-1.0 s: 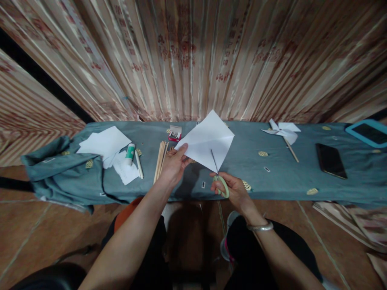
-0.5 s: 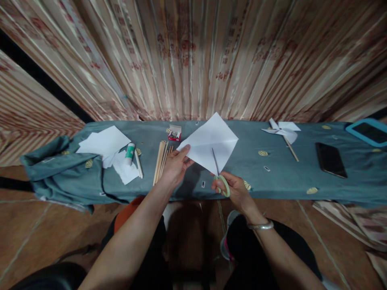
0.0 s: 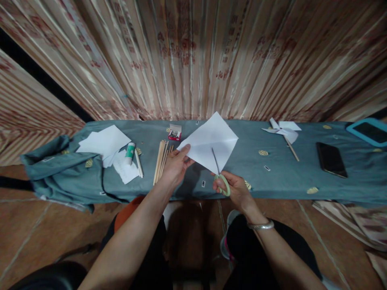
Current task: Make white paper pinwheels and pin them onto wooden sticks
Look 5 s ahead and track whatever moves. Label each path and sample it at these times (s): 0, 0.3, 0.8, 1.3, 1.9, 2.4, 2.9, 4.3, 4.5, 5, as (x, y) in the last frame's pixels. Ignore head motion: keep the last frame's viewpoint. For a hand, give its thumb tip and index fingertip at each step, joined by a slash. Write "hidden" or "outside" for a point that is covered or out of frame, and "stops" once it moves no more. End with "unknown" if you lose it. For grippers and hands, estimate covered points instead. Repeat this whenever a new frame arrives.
creased white paper square: (212, 143) (212, 143) (212, 142) (211, 143) (201, 142) (214, 166) (215, 147) (200, 139) stops
green-handled scissors: (219, 174) (219, 173) (219, 174) (219, 174) (248, 170) (244, 164) (238, 156) (213, 186) stops
left hand: (192, 145)/(192, 146) (192, 145)/(192, 147) (193, 144)/(192, 147) (193, 144)/(191, 146) (183, 142)/(181, 143) (201, 154)/(197, 155) (225, 173)/(218, 159) (204, 150)/(200, 147) stops
right hand: (214, 180)/(213, 183) (214, 180)/(213, 181) (214, 179)/(211, 180) (214, 179)/(211, 181) (245, 175)/(236, 171) (232, 171)/(235, 162) (225, 161)/(231, 154) (206, 192)/(204, 191) stops

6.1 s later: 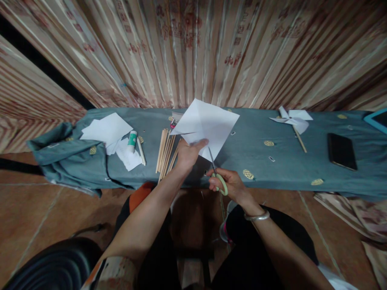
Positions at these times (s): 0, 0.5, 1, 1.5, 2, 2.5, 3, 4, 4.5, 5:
creased white paper square: (203, 129) (203, 129) (208, 131) (208, 132) (210, 133) (211, 135) (213, 138) (212, 137) (210, 136) (199, 129)
green-handled scissors: (215, 172) (216, 171) (217, 170) (217, 170) (217, 169) (218, 169) (219, 168) (219, 169) (218, 168) (228, 174)
left hand: (207, 140)/(203, 137) (205, 140)/(201, 134) (208, 146)/(201, 136) (209, 146)/(202, 138) (210, 148)/(205, 141) (212, 150)/(207, 144) (213, 151)/(209, 146) (212, 151)/(207, 145) (211, 150)/(206, 143) (198, 143)/(194, 131)
right hand: (208, 179)/(207, 178) (208, 179)/(208, 177) (208, 177)/(209, 175) (208, 177)/(208, 174) (208, 176)/(209, 173) (209, 174)/(208, 174) (209, 173)/(209, 175) (209, 173)/(210, 176) (208, 175)/(209, 174) (221, 178)/(220, 181)

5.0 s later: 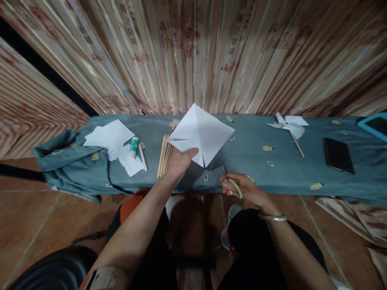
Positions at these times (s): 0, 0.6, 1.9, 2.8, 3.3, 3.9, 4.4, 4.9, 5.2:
creased white paper square: (200, 135) (221, 158) (198, 137) (194, 134) (195, 135) (194, 135) (194, 135) (193, 134) (197, 136)
green-handled scissors: (228, 179) (251, 155) (227, 157) (213, 175) stops
left hand: (199, 149)/(194, 137) (206, 162)/(206, 160) (186, 137)/(187, 133) (182, 132)/(180, 130) (182, 135)/(182, 131) (181, 135)/(181, 131) (180, 136)/(179, 130) (180, 135)/(179, 130) (183, 137)/(182, 132)
right hand: (221, 183)/(221, 186) (242, 153)/(238, 156) (222, 157)/(216, 162) (207, 181)/(204, 182) stops

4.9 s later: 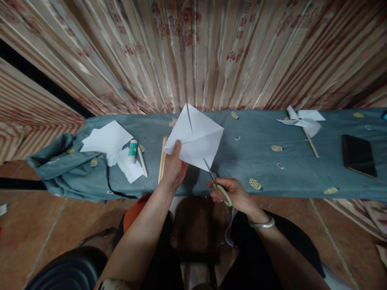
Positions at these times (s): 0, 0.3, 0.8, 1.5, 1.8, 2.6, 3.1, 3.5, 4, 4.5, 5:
creased white paper square: (195, 138) (199, 140) (198, 140) (201, 142) (202, 143) (205, 144) stops
left hand: (180, 140)/(179, 133) (184, 142)/(183, 135) (184, 141)/(180, 134) (187, 143)/(184, 136) (188, 143)/(186, 137) (191, 145)/(191, 139) (193, 146)/(191, 141) (193, 147)/(191, 140) (192, 147)/(191, 141) stops
right hand: (208, 194)/(208, 190) (209, 192)/(209, 188) (208, 192)/(208, 188) (208, 189)/(208, 186) (207, 188)/(208, 186) (208, 186)/(209, 185) (208, 185)/(210, 187) (209, 184)/(211, 187) (208, 185)/(212, 188) (208, 184)/(211, 187) (209, 187)/(211, 188)

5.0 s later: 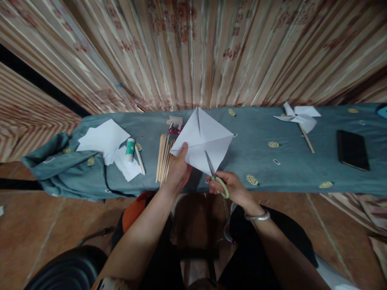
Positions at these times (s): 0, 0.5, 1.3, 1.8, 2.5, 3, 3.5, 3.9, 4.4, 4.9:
creased white paper square: (202, 142) (188, 139) (213, 162) (213, 146) (191, 137) (195, 138) (197, 139) stops
green-handled scissors: (215, 176) (240, 172) (241, 159) (240, 153) (218, 183) stops
left hand: (187, 142)/(186, 136) (175, 139)/(175, 136) (196, 148)/(203, 149) (221, 160)/(215, 151) (193, 148)/(187, 137) (195, 151)/(192, 142) (197, 152)/(195, 143) stops
right hand: (206, 183)/(208, 185) (233, 175)/(230, 175) (229, 169)/(229, 162) (226, 156)/(228, 151) (211, 189)/(209, 190) (210, 189)/(209, 193) (210, 188)/(209, 191) (210, 188)/(209, 192) (209, 190)/(210, 191) (208, 191)/(210, 191)

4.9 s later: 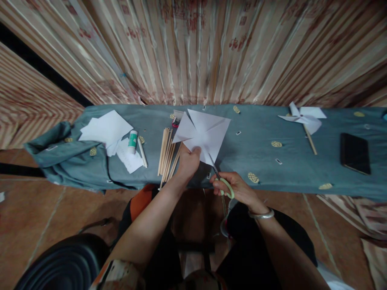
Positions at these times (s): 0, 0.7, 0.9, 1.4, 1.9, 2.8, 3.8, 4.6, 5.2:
creased white paper square: (201, 135) (204, 137) (204, 137) (204, 137) (205, 138) (206, 139) (210, 139) (213, 142) (214, 143)
left hand: (200, 148)/(198, 136) (203, 149)/(200, 138) (203, 149)/(200, 138) (203, 150)/(202, 142) (204, 150)/(202, 140) (204, 150)/(202, 140) (208, 151)/(205, 141) (210, 154)/(208, 148) (212, 155)/(210, 151)
right hand: (210, 185)/(212, 186) (210, 184)/(211, 184) (209, 184)/(211, 185) (209, 184)/(212, 184) (209, 182)/(212, 184) (209, 180)/(212, 183) (211, 179)/(214, 182) (213, 177)/(215, 181) (213, 177)/(219, 183)

